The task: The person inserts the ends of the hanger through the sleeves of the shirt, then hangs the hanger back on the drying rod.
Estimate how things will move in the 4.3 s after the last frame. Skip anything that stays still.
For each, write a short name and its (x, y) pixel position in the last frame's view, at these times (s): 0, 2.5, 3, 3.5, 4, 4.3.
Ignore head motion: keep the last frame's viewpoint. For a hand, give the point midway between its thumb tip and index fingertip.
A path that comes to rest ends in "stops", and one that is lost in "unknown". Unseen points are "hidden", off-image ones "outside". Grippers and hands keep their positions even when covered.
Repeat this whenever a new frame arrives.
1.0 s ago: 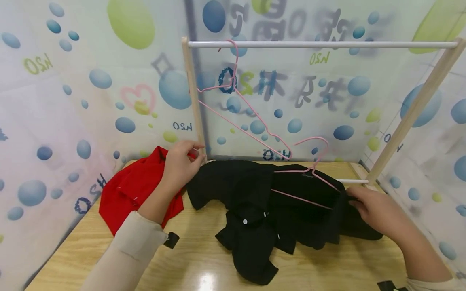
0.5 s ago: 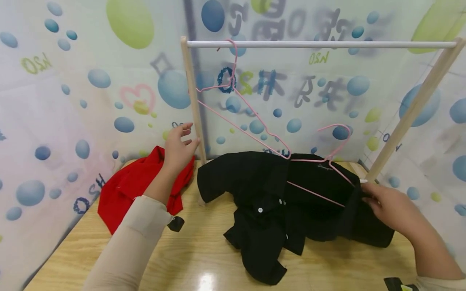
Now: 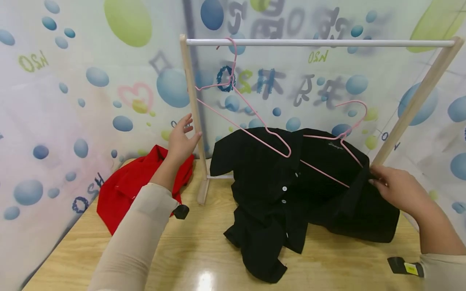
black button-up shirt: (306, 188) (344, 154) (344, 159) stops
pink wire hanger: (334, 155) (368, 96) (363, 103) stops
left hand: (192, 123) (196, 126) (196, 125) (195, 127) (189, 138) (187, 142)
right hand: (365, 179) (417, 112) (414, 114) (412, 116) (392, 131) (370, 141)

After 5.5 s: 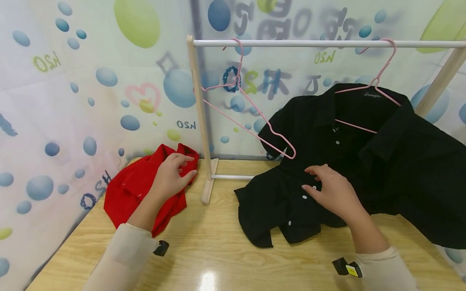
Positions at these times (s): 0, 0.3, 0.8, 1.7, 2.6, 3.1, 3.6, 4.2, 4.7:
red button-up shirt: (148, 189) (148, 189) (148, 189) (148, 189) (153, 189) (154, 193) (157, 200) (160, 208) (162, 217)
left hand: (190, 166) (186, 173) (166, 185) (142, 190) (150, 209) (153, 214) (157, 222) (165, 232) (170, 241)
right hand: (302, 179) (284, 185) (253, 196) (202, 212) (160, 212) (168, 220) (173, 229) (182, 240) (190, 247)

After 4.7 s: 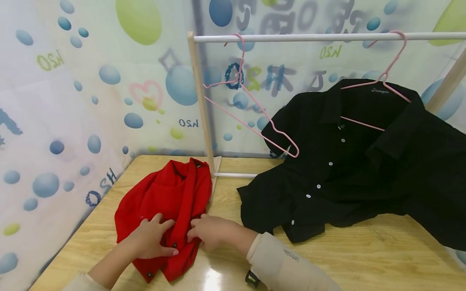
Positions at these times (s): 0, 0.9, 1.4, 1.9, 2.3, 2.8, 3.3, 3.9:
red button-up shirt: (164, 215) (167, 217) (167, 217) (166, 217) (168, 217) (166, 217) (164, 213) (172, 209)
left hand: (172, 239) (153, 218) (133, 193) (140, 192) (148, 195) (146, 189) (138, 187) (142, 187)
right hand: (192, 245) (192, 204) (196, 183) (189, 184) (186, 186) (184, 183) (181, 179) (198, 178)

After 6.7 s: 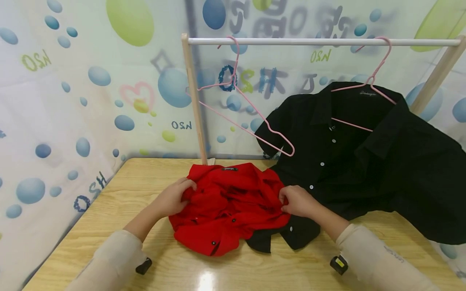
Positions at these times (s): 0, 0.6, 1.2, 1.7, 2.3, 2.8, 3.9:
left hand: (187, 196) (185, 214) (190, 212) (189, 197) (186, 184) (192, 180) (174, 163)
right hand: (279, 207) (264, 181) (273, 196) (270, 219) (265, 185) (258, 183) (287, 155)

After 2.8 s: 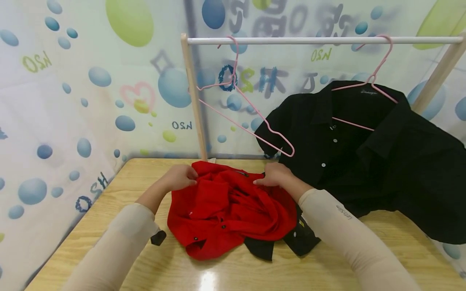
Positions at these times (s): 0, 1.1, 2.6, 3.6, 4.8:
left hand: (192, 180) (175, 163) (181, 195) (181, 185) (179, 182)
right hand: (259, 183) (288, 155) (282, 185) (296, 143) (255, 112)

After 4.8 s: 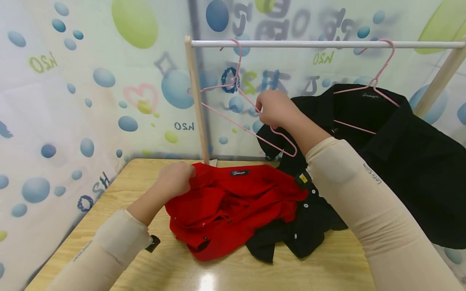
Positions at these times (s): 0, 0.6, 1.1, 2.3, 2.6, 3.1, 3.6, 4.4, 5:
red button-up shirt: (231, 209) (231, 208) (231, 208) (232, 206) (231, 206) (231, 206) (230, 207) (224, 202) (220, 202)
pink wire hanger: (239, 107) (239, 101) (250, 102) (290, 138) (289, 152) (279, 176) (256, 186) (241, 179) (236, 178)
left hand: (181, 183) (184, 181) (185, 176) (185, 170) (186, 170) (185, 169) (196, 170) (223, 178) (217, 172)
right hand: (258, 113) (261, 111) (274, 114) (320, 150) (319, 161) (311, 181) (288, 192) (264, 192) (261, 189)

